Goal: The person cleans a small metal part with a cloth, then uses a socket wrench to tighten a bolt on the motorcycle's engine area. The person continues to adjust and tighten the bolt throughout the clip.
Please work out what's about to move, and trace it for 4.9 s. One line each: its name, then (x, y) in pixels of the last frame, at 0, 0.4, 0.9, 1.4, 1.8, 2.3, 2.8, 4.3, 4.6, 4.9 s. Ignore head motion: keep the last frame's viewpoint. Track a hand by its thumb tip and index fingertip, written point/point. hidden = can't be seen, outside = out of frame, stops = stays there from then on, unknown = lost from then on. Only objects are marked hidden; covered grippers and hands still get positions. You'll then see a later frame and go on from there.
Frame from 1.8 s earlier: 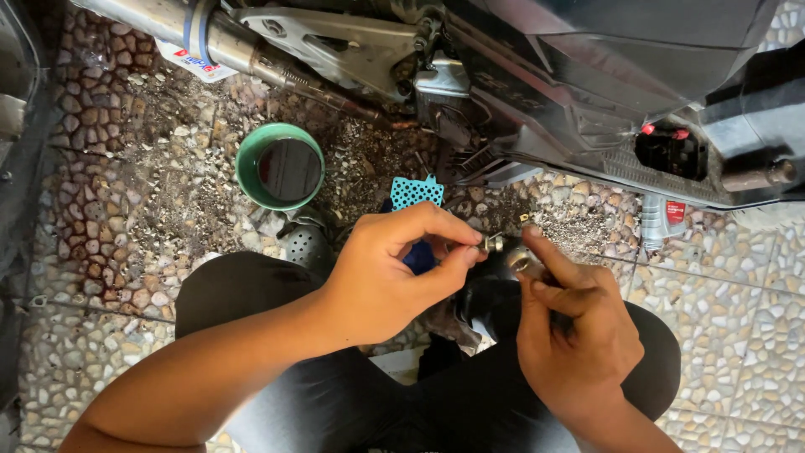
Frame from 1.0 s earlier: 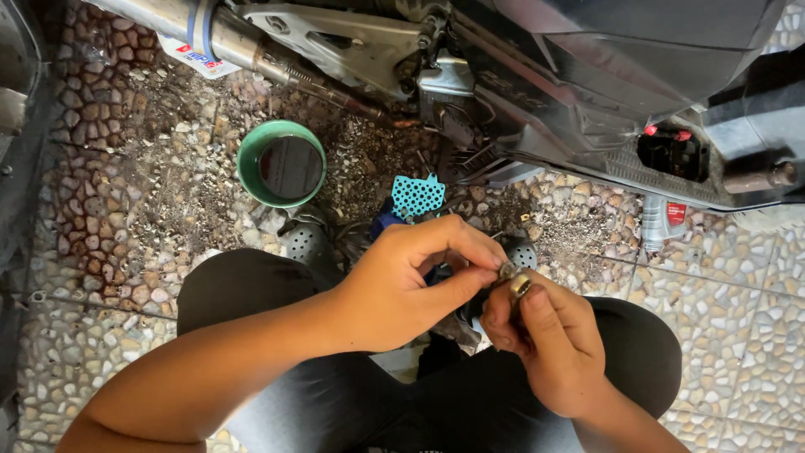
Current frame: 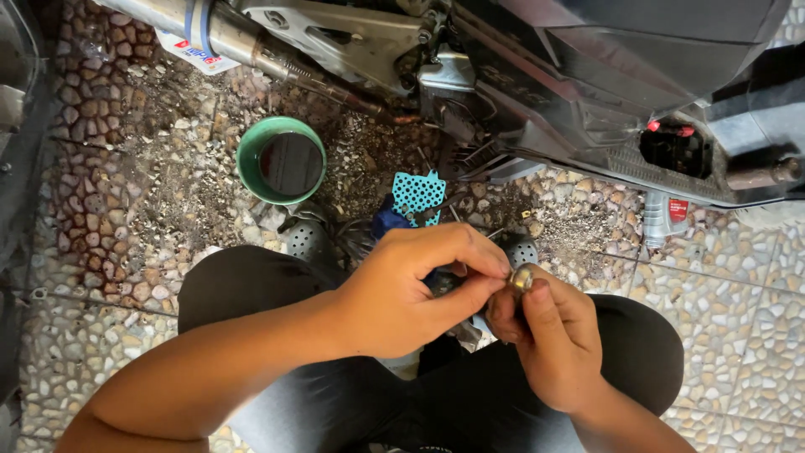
metal combination wrench: (522, 284) (548, 288) (520, 281) (519, 272) (528, 278) (511, 271) (558, 296) (503, 236) (489, 255) (482, 244)
small metal bolt: (509, 277) (505, 262) (504, 268) (508, 266) (504, 253) (504, 265) (480, 224) hidden hidden hidden
left hand: (487, 283)/(494, 272) (478, 268)/(483, 256) (480, 278)/(487, 268) (486, 276)/(493, 262) (481, 262)/(484, 249) (482, 273)/(488, 260) (460, 226)/(466, 224) (465, 251)/(476, 227) (459, 234)/(460, 214) (440, 199)/(444, 191)
right hand: (536, 286)/(506, 320) (571, 287)/(528, 316) (537, 282)/(506, 317) (534, 273)/(505, 307) (547, 274)/(516, 305) (525, 272)/(500, 304) (555, 290)/(529, 319) (479, 234)/(477, 235) (467, 235)/(462, 226) (462, 218)/(458, 218)

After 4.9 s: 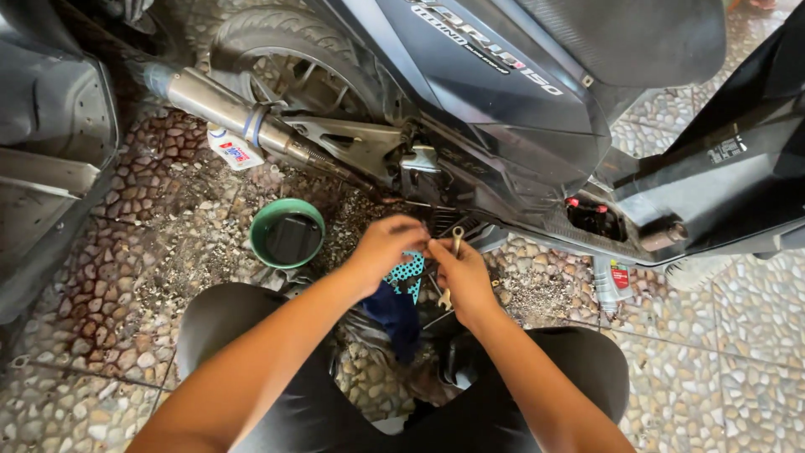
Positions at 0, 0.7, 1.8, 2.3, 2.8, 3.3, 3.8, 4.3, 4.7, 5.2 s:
metal combination wrench: (452, 264) (413, 293) (401, 182) (406, 241) (422, 169) (426, 169) stops
left hand: (418, 228)/(422, 225) (406, 157)/(402, 151) (402, 155)/(405, 149) (404, 155)/(405, 150) (403, 157)/(404, 150) (406, 156)/(406, 151) (405, 156)/(407, 152) (404, 154)/(408, 149) (406, 159)/(409, 151) (412, 155)/(410, 152)
right hand: (435, 243)/(432, 245) (402, 296)/(397, 305) (401, 186)/(405, 160) (428, 241)/(418, 227) (421, 173)/(424, 164) (416, 162)/(423, 158) stops

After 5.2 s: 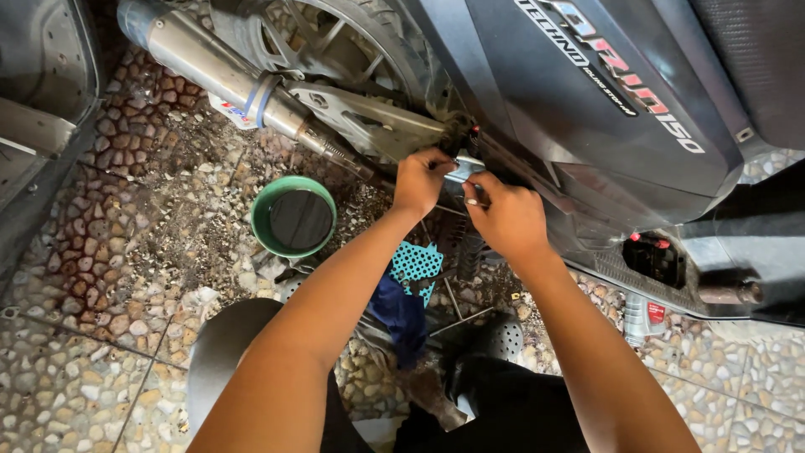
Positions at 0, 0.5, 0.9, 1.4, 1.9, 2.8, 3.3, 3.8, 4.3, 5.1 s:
left hand: (451, 166)/(449, 161) (451, 166)/(450, 162) (451, 165)/(447, 160) (451, 166)/(448, 162) (449, 164)/(447, 158) (449, 161)/(443, 155) (450, 170)/(446, 164) (447, 168)/(444, 162) (447, 162)/(442, 155) (416, 148)/(417, 139)
right hand: (464, 189)/(473, 183) (463, 188)/(471, 183) (463, 189)/(472, 184) (464, 188)/(473, 184) (463, 188)/(470, 182) (461, 183)/(469, 176) (461, 180)/(468, 174) (458, 181)/(467, 177) (460, 186)/(469, 183) (467, 202)/(465, 198)

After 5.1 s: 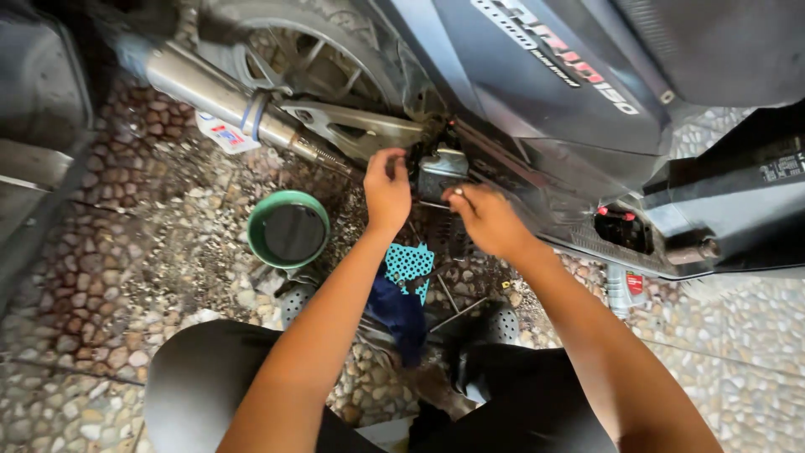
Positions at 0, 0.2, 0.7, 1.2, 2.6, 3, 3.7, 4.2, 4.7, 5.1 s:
metal combination wrench: (458, 193) (461, 199) (459, 209) (449, 204) (421, 190) hidden hidden hidden hidden hidden
left hand: (402, 159)/(401, 151) (425, 160)/(426, 151) (461, 214)/(452, 218) (448, 205)/(440, 220) (425, 184)/(417, 194) (429, 168)/(405, 178) (429, 164)/(415, 165) (423, 160)/(410, 151) (429, 165)/(422, 135) (430, 174)/(405, 153)
right hand: (453, 198)/(451, 195) (456, 205)/(447, 202) (490, 181)/(472, 188) (489, 187)/(488, 194) (544, 144)/(549, 116) (529, 136)/(538, 110) stops

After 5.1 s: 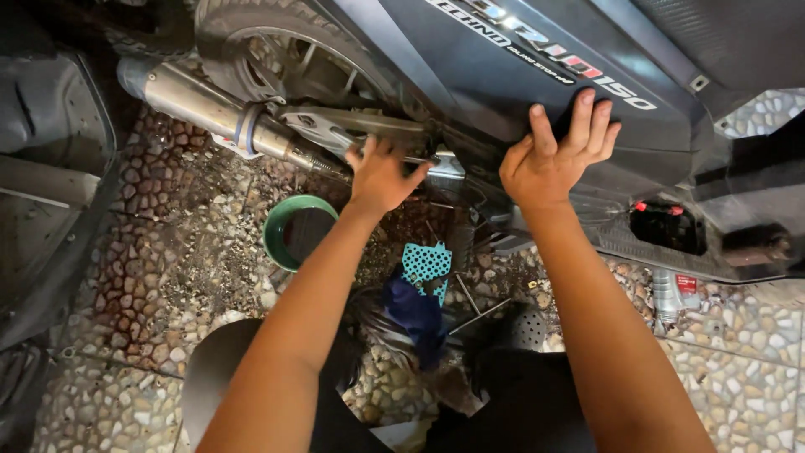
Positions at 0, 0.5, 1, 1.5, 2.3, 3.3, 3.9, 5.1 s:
metal combination wrench: hidden (418, 161) (380, 173) (270, 184) (269, 162) (300, 163) (303, 166) (321, 163)
left hand: (430, 171)/(405, 149) (426, 165)/(406, 174) (375, 174)/(370, 174) (262, 196)/(264, 193) (262, 171)/(263, 177) (291, 171)/(289, 170) (294, 176)/(293, 171) (313, 171)/(309, 174)
right hand: (536, 131)/(538, 107) (539, 130)/(542, 104) (528, 137)/(532, 105) (352, 254)/(351, 247) (375, 225)/(382, 220) (419, 177)/(423, 178) (428, 169)/(429, 171) (423, 164)/(423, 165)

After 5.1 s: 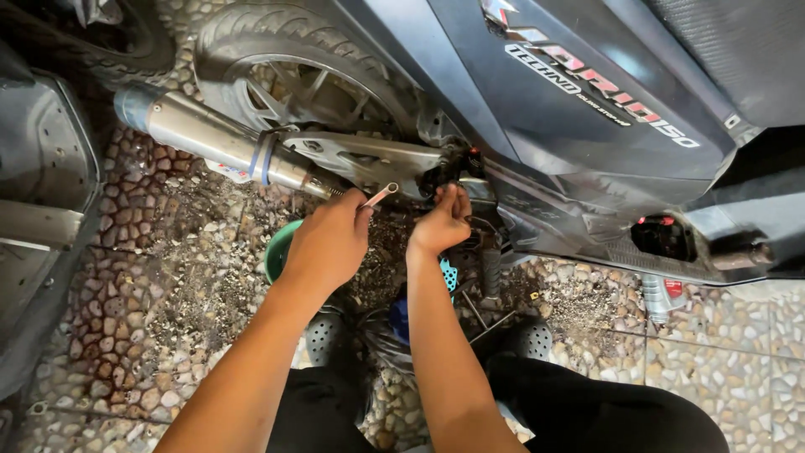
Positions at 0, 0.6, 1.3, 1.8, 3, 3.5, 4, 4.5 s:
metal combination wrench: (374, 200) (381, 203) (409, 198) (438, 204) hidden hidden (439, 183) (438, 185)
left hand: (367, 210)/(360, 212) (378, 214)/(373, 210) (401, 204)/(400, 198) (455, 207)/(432, 197) (448, 187)/(430, 176) (456, 187)/(434, 162) (448, 191)/(420, 174) (458, 193)/(442, 178)
right hand: (452, 187)/(452, 188) (465, 193)/(461, 208) (405, 254)/(407, 268) (716, 246)/(703, 260) (730, 261)/(716, 270) (704, 268)/(693, 273) (690, 269)/(683, 269) (682, 271)/(674, 272)

